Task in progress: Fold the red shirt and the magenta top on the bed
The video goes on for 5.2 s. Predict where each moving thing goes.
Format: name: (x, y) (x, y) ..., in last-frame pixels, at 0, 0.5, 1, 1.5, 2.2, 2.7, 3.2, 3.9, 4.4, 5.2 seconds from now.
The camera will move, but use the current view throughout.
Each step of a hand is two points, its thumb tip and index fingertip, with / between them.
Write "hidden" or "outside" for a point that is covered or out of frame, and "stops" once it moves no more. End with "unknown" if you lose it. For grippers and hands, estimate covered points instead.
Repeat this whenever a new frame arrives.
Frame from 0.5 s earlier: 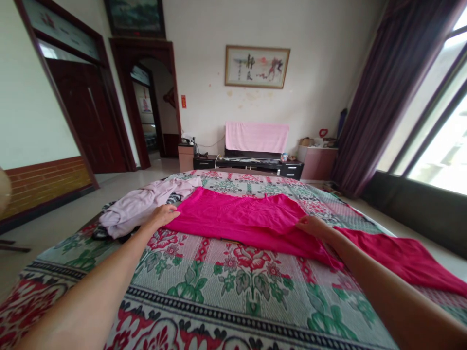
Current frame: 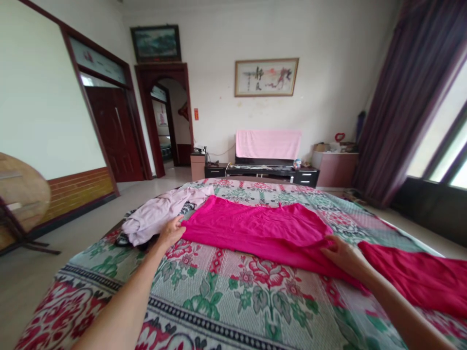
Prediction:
left hand: (184, 227)/(183, 217) (185, 221)/(184, 215) (183, 227)/(190, 225) (184, 226)/(189, 220) (185, 224)/(191, 217) (187, 223)/(190, 218) (194, 230)/(194, 225) (252, 247)/(255, 243) (257, 251)/(260, 246) (257, 251)/(261, 246)
right hand: (323, 248)/(325, 239) (333, 243)/(336, 238) (303, 238)/(297, 238) (295, 231)/(289, 225) (279, 235)/(276, 235) (273, 238)/(265, 233) (265, 246)/(258, 241) (313, 241)/(303, 234) (298, 234)/(293, 230) (308, 233)/(300, 223)

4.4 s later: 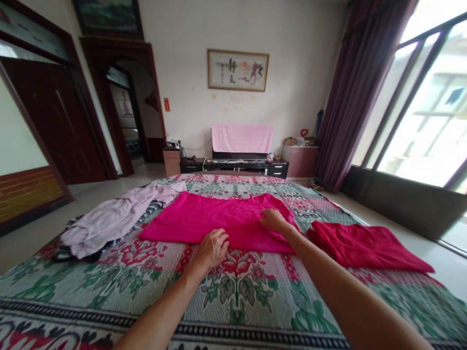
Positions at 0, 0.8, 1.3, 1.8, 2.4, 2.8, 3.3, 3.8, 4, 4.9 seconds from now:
left hand: (226, 242)/(230, 237) (226, 242)/(231, 237) (249, 233)/(253, 228) (249, 234)/(254, 225) (250, 237)/(254, 229) (249, 236)/(252, 228) (257, 237)/(259, 227) (258, 240)/(258, 233) (254, 236)/(255, 229) (252, 234)/(253, 234)
right hand: (265, 220)/(261, 218) (272, 219)/(266, 210) (284, 226)/(283, 224) (287, 217)/(281, 214) (270, 222)/(263, 217) (267, 217)/(264, 219) (282, 222)/(275, 215) (308, 237)/(304, 237) (307, 235)/(303, 234) unknown

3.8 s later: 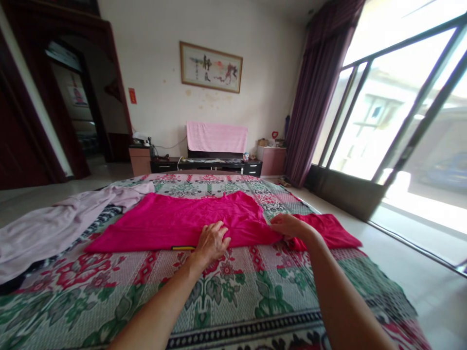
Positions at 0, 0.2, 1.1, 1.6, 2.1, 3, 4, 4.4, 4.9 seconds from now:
left hand: (228, 237)/(228, 230) (224, 233)/(226, 226) (222, 232)/(224, 231) (221, 232)/(227, 227) (222, 237)/(227, 235) (222, 235)/(224, 230) (176, 233)/(181, 230) (178, 232)/(182, 229) (187, 233)/(193, 226)

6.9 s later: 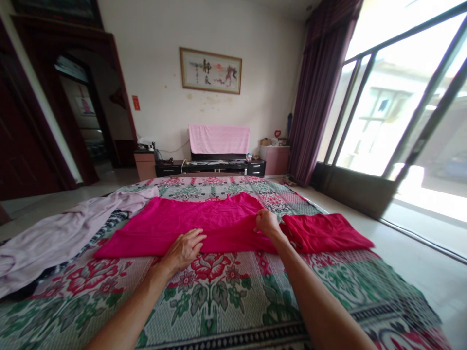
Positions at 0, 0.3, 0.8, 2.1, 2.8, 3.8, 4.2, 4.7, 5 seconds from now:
left hand: (199, 244)/(206, 238) (216, 232)/(219, 228) (231, 223)/(231, 223) (250, 239)/(242, 221) (253, 248)/(244, 225) (261, 248)/(258, 249) (260, 251)/(256, 254) (260, 252)/(259, 255) (244, 229)/(242, 228)
right hand: (258, 218)/(255, 219) (256, 220)/(254, 221) (262, 231)/(264, 235) (258, 220)/(258, 222) (258, 216)/(260, 216) (279, 241)/(282, 243) (281, 238)/(281, 240) (280, 234)/(281, 236) (258, 222)/(252, 222)

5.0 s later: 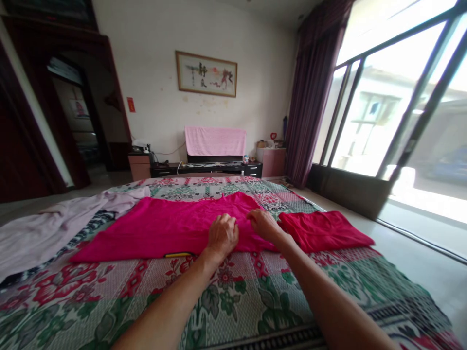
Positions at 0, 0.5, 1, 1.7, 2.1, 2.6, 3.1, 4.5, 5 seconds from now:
left hand: (238, 228)/(237, 228) (236, 231)/(225, 217) (137, 228)/(134, 218) (113, 228)/(120, 226) (114, 230)/(120, 225) (118, 229)/(123, 220) (135, 230)/(133, 224) (104, 235)/(101, 232) (90, 259)/(109, 248)
right hand: (253, 220)/(247, 220) (244, 227)/(241, 224) (241, 227)/(234, 223) (216, 226)/(216, 230) (218, 223)/(217, 223) (220, 224)/(217, 223) (215, 230)/(211, 231) (237, 234)/(234, 239) (261, 251)/(247, 246)

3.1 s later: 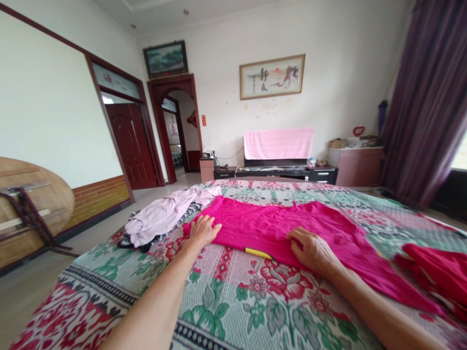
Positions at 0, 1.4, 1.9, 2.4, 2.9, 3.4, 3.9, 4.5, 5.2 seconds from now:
magenta top: (266, 229) (264, 230) (265, 230) (266, 227) (266, 234) (266, 239) (267, 248) (266, 255) (266, 255)
left hand: (216, 223)/(213, 218) (195, 222)/(193, 219) (189, 238)/(199, 233) (191, 227)/(197, 225) (183, 230)/(191, 231) unknown
right hand: (295, 242)/(288, 242) (329, 256)/(325, 260) (374, 291)/(344, 275) (365, 269)/(350, 270) (384, 278)/(375, 285) (411, 299)/(408, 302) (418, 312)/(409, 316) (340, 265)/(335, 249) (342, 233)/(337, 225)

